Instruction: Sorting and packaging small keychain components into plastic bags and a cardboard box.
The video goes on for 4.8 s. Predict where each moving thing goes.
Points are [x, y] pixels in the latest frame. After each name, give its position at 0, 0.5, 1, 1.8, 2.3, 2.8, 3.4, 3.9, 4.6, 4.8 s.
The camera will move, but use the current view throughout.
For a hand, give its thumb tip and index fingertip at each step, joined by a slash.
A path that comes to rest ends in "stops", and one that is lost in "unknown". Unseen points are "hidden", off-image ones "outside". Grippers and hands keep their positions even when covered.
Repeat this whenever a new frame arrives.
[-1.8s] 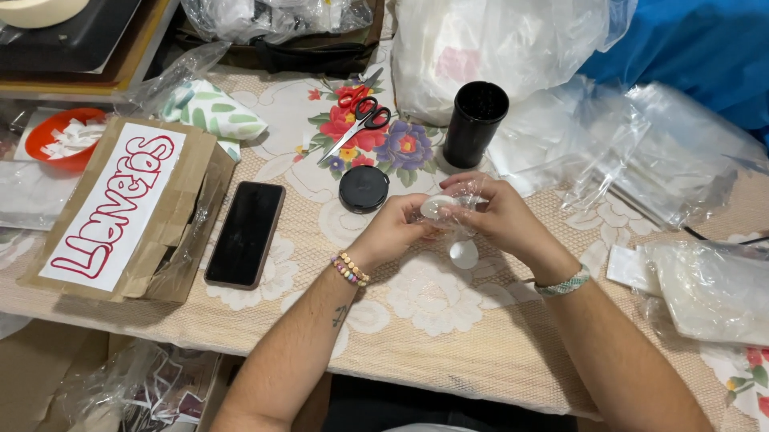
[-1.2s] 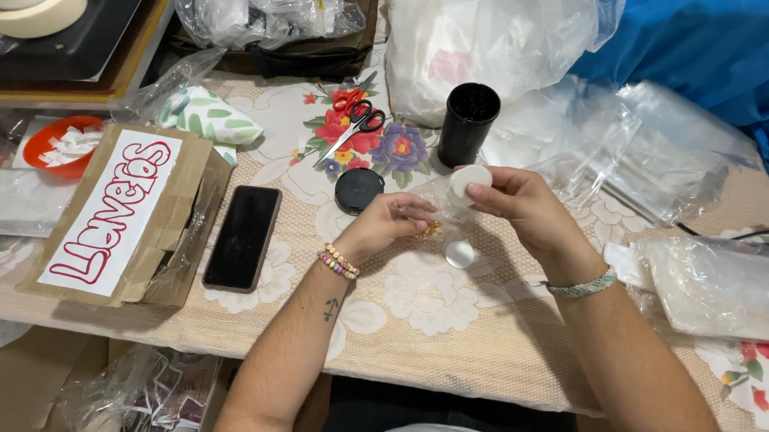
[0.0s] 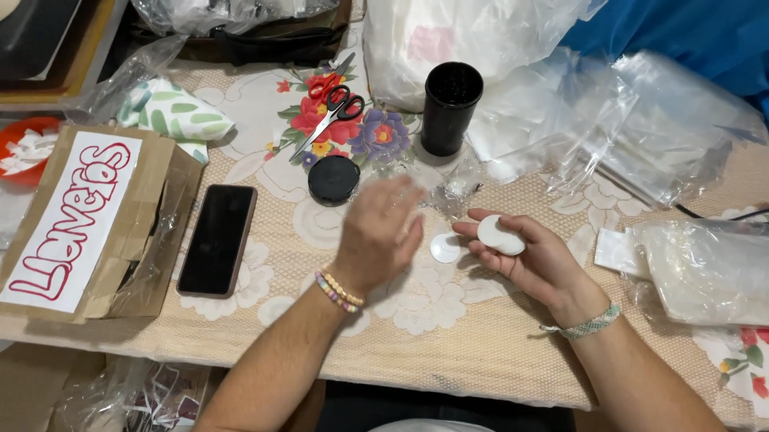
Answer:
stack of white discs: [501, 235] [514, 225] [535, 204] [493, 246] [513, 229] [498, 250] [510, 228] [492, 249] [489, 236] [489, 244]
single white disc: [446, 247] [449, 244] [447, 242] [456, 235] hidden hidden hidden hidden hidden hidden
left hand: [414, 212]/[422, 187] [458, 250]/[456, 238] [448, 260]/[447, 227] [462, 229]/[477, 224] [432, 209]/[462, 227] [474, 241]/[473, 245] [432, 204]/[458, 227] [467, 230]/[472, 243] [439, 203]/[462, 235] [464, 225]/[469, 245]
right hand: [501, 221]/[472, 216] [514, 218]/[491, 202] [549, 190]/[530, 183] [462, 244]/[472, 230] [501, 229]/[482, 207] [462, 253]/[465, 249] [499, 231]/[483, 207] [457, 257]/[465, 255] [479, 241]/[475, 236] [468, 251]/[473, 253]

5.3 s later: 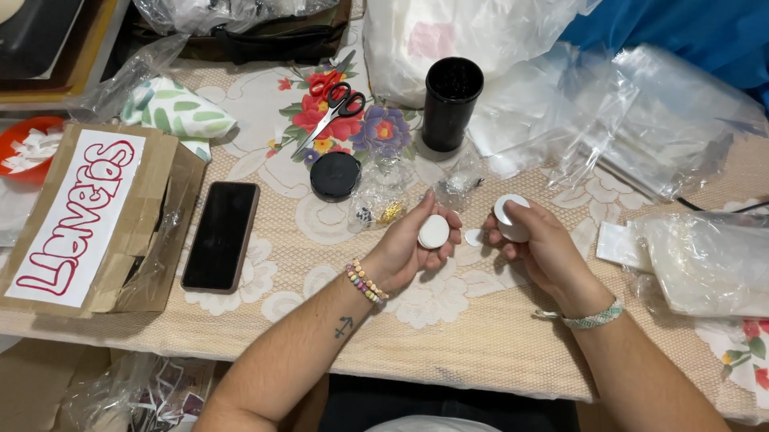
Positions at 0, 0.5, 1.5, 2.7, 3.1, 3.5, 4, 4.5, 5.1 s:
stack of white discs: [512, 216] [493, 241] [468, 248] [437, 232] [449, 243] [460, 242] [446, 239] [456, 248] [448, 233]
left hand: [434, 196]/[457, 223] [469, 228]/[477, 250] [466, 233]/[473, 252] [441, 209]/[465, 226] [442, 207]/[466, 240] [459, 220]/[474, 236] [441, 211]/[471, 227] [449, 209]/[466, 215] [438, 205]/[458, 205]
right hand: [507, 205]/[493, 216] [459, 260]/[474, 231] [453, 261]/[468, 258] [483, 240]/[484, 215] [473, 241]/[466, 243] [457, 254]/[475, 227] [478, 232]/[475, 213] [439, 262]/[449, 227] [451, 244]/[447, 216]

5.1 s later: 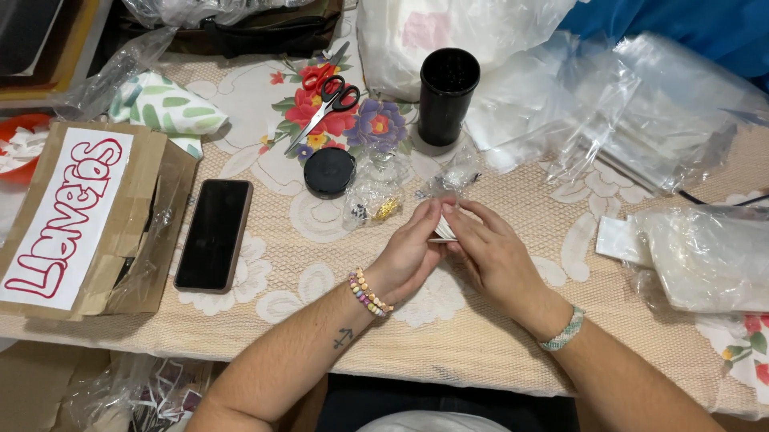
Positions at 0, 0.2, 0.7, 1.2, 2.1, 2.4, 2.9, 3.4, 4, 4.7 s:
stack of white discs: [445, 229] [443, 228] [443, 234] [454, 241] [464, 235] [441, 249] [424, 249] stops
small clear plastic bag: [375, 192] [375, 192] [375, 192] [375, 192] [375, 192] [383, 187] [389, 184] [399, 200] [431, 178] [425, 181]
bunch of small gold pins: [387, 208] [387, 208] [387, 208] [387, 208] [387, 208] [387, 208] [386, 209] [385, 227] [394, 190] [379, 180]
left hand: [434, 200]/[455, 200] [430, 203]/[456, 208] [424, 206]/[463, 217] [452, 219]/[464, 220] [456, 211]/[453, 192] [360, 148]/[373, 158] [372, 166]/[370, 165] [391, 164]/[391, 156] [403, 183]/[399, 150] [398, 186]/[395, 144]
right hand: [448, 240]/[443, 211] [442, 245]/[443, 217] [437, 250]/[441, 220] [433, 262]/[458, 208] [447, 256]/[455, 215] [440, 269]/[435, 226] [408, 222]/[418, 171] [406, 197]/[418, 189] [457, 168]/[454, 172] [440, 223]/[438, 180]

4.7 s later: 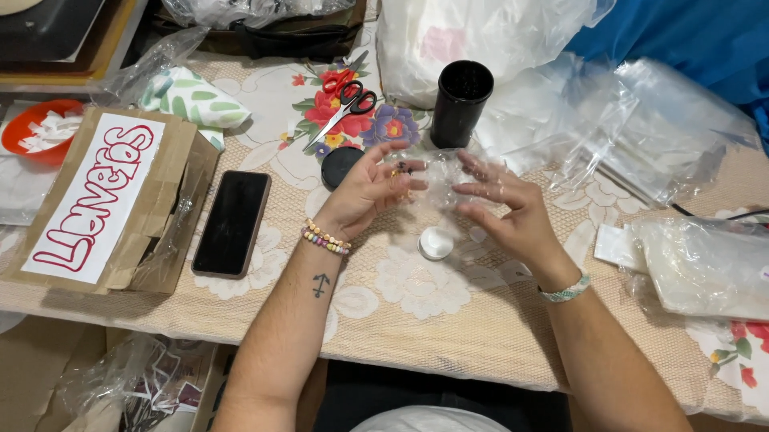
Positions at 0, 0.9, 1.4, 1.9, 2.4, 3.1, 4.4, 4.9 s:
small clear plastic bag: [435, 182] [448, 170] [429, 172] [417, 191] [436, 174] [351, 176] stops
bunch of small gold pins: [394, 178] [405, 170] [382, 173] [408, 196] [460, 220] hidden [388, 192] [395, 200]
left hand: [412, 184]/[410, 145] [413, 195]/[413, 134] [388, 200]/[397, 130] [374, 209]/[404, 145] [389, 194]/[426, 128] [387, 204]/[424, 195] [379, 167]/[406, 165] [386, 173]/[418, 174]
right hand: [452, 218]/[451, 179] [486, 189]/[494, 178] [527, 160]/[473, 170] [459, 199]/[440, 194] [465, 197]/[447, 190] [464, 194]/[442, 201] [442, 238]/[441, 216] [432, 233]/[433, 225]

